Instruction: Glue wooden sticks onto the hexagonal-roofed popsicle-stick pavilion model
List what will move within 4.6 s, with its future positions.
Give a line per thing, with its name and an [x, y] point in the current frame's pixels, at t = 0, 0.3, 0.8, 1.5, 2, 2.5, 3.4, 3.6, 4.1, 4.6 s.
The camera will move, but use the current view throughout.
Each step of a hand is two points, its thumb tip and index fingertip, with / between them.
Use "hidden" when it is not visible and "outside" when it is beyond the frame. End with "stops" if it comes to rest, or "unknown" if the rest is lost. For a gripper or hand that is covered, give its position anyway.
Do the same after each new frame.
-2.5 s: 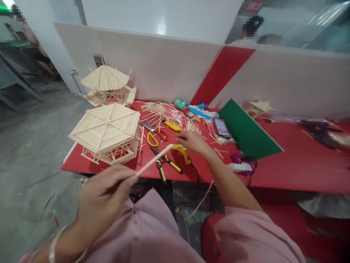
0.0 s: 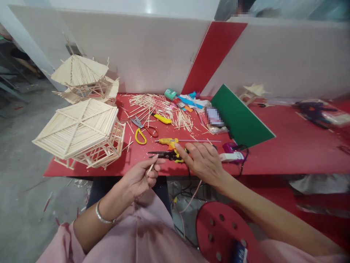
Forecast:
black and yellow snips: [170, 156] [182, 145] [167, 168] [160, 165] [162, 164] [162, 162] [151, 143] [146, 148] [122, 166] [122, 166]
thin wooden stick: [151, 167] [148, 156] [149, 157] [146, 156] [145, 155] [146, 152] [143, 154] [142, 157] [141, 166] [76, 169]
left hand: [159, 158]/[162, 162] [154, 157]/[156, 154] [152, 155]/[155, 157] [147, 155]/[151, 159] [147, 153]/[150, 156] [147, 152]/[150, 154] [146, 149]/[146, 155] [145, 155]/[146, 159] [133, 165]/[140, 165] [42, 189]/[58, 175]
right hand: [189, 154]/[173, 146] [192, 159]/[188, 137] [174, 187]/[159, 161] [168, 184]/[152, 165] [172, 184]/[156, 168] [172, 183]/[159, 169] [156, 158]/[156, 145] [147, 159]/[154, 145] [146, 167]/[146, 169] [95, 163]/[95, 162]

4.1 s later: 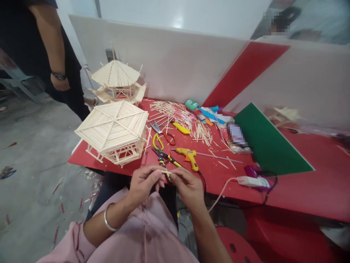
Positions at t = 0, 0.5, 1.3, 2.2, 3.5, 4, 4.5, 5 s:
yellow hot glue gun: [188, 155] [188, 155] [188, 155] [188, 155] [188, 155] [188, 155] [189, 155] [195, 133]
thin wooden stick: [166, 172] [119, 164] [109, 141] [120, 143] [122, 143] [126, 144] [127, 143] [121, 139]
left hand: [161, 170]/[164, 171] [96, 177]/[108, 167] [89, 139]/[97, 137] [108, 141]/[111, 145] [109, 142]/[109, 146] [107, 144]/[105, 147] [109, 142]/[104, 144] [103, 139]/[103, 142]
right hand: [170, 175]/[167, 176] [134, 162]/[133, 161] [124, 139]/[125, 143] [125, 137]/[125, 137] [132, 140]/[130, 139] [143, 141]/[140, 137] [191, 162]/[191, 161] [192, 148]/[194, 146]

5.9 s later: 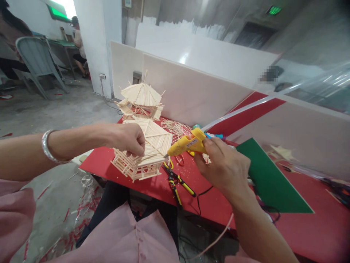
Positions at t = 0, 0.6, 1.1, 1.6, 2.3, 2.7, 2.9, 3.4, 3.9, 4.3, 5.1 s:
yellow hot glue gun: [189, 144] [174, 144] [160, 146] [167, 148] [198, 178] hidden hidden hidden [206, 179] stops
thin wooden stick: [152, 160] [145, 162] [138, 164] [141, 164] [156, 160] [156, 160] [156, 161] [154, 162] [149, 163] stops
left hand: [137, 155]/[136, 158] [137, 153]/[134, 155] [132, 152]/[129, 153] [137, 153]/[134, 155] [143, 156]/[140, 157] [142, 158]/[139, 159] [143, 159]/[140, 161] [145, 157]/[143, 162] [135, 170]/[140, 161] [134, 167]/[139, 163] [133, 167]/[140, 164]
right hand: [201, 148]/[201, 139] [186, 148]/[186, 140] [174, 149]/[171, 141] [172, 153]/[175, 141] [202, 175]/[203, 185] [186, 160]/[179, 156] [176, 159]/[166, 153] [171, 162]/[161, 159] [162, 165]/[157, 157] [157, 162]/[155, 159] [159, 162]/[160, 157]

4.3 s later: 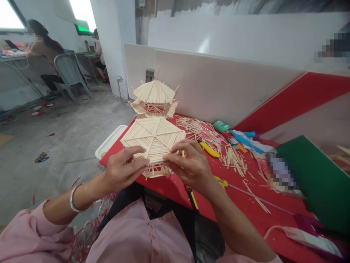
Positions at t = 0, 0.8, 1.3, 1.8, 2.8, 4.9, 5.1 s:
right hand: [167, 161]/[164, 158] [170, 161]/[169, 156] [171, 160]/[172, 158] [171, 160]/[172, 158] [172, 161]/[174, 157] [195, 174]/[203, 159] [200, 175]/[206, 160]

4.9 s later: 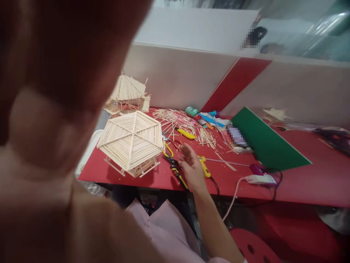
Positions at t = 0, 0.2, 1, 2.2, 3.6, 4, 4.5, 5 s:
thin wooden stick: hidden hidden hidden [169, 154] [144, 159] stops

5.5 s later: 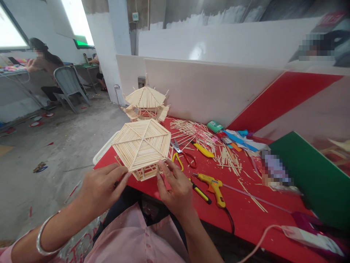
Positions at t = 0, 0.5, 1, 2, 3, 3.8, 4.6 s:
black and yellow snips: [200, 191] [200, 191] [200, 191] [200, 191] [200, 191] [185, 188] [198, 208]
thin wooden stick: [145, 166] [145, 166] [145, 166] [145, 167] [145, 166] [195, 175] [196, 173]
left hand: [127, 173]/[128, 175] [128, 173]/[127, 175] [128, 173]/[128, 175] [126, 174]/[127, 177] [125, 174]/[127, 178] [187, 188]/[182, 193] [189, 183]/[184, 187]
right hand: [161, 175]/[159, 160] [161, 175]/[159, 161] [161, 175]/[159, 160] [161, 175]/[159, 160] [160, 175]/[159, 160] [189, 207]/[194, 190] [205, 232]/[193, 213]

